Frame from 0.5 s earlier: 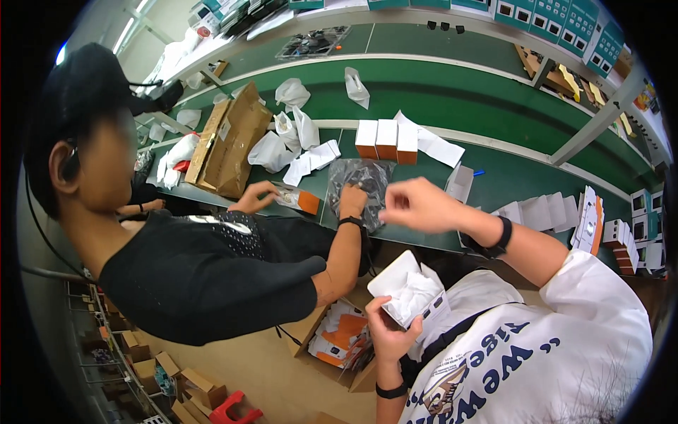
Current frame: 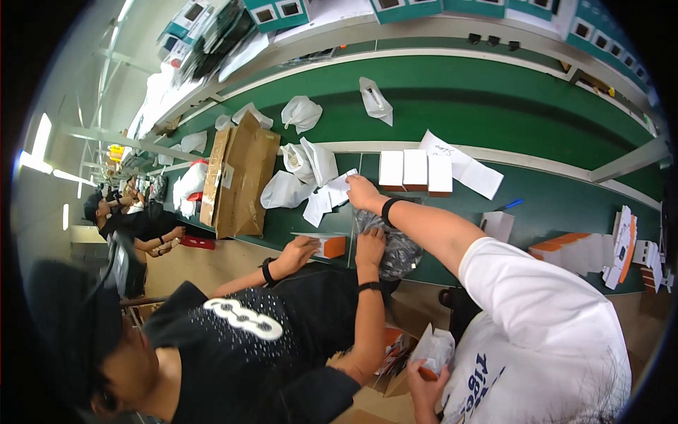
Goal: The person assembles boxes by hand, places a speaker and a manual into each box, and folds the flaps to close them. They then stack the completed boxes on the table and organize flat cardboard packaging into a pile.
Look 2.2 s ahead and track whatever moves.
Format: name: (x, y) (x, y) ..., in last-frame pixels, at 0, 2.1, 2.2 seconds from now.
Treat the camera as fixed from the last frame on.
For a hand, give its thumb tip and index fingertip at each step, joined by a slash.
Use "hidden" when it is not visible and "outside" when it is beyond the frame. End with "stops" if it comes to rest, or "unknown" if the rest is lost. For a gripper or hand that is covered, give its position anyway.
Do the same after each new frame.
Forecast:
open white and orange box with wrapped speaker inside: (433, 352) (432, 380) (430, 379)
white paper manual: (339, 188) (404, 411) (403, 410)
left hand: (447, 365)/(423, 359) (432, 388)/(402, 362) (431, 388)/(400, 362)
right hand: (348, 193)/(348, 182) (424, 365)/(411, 370) (422, 364)/(408, 370)

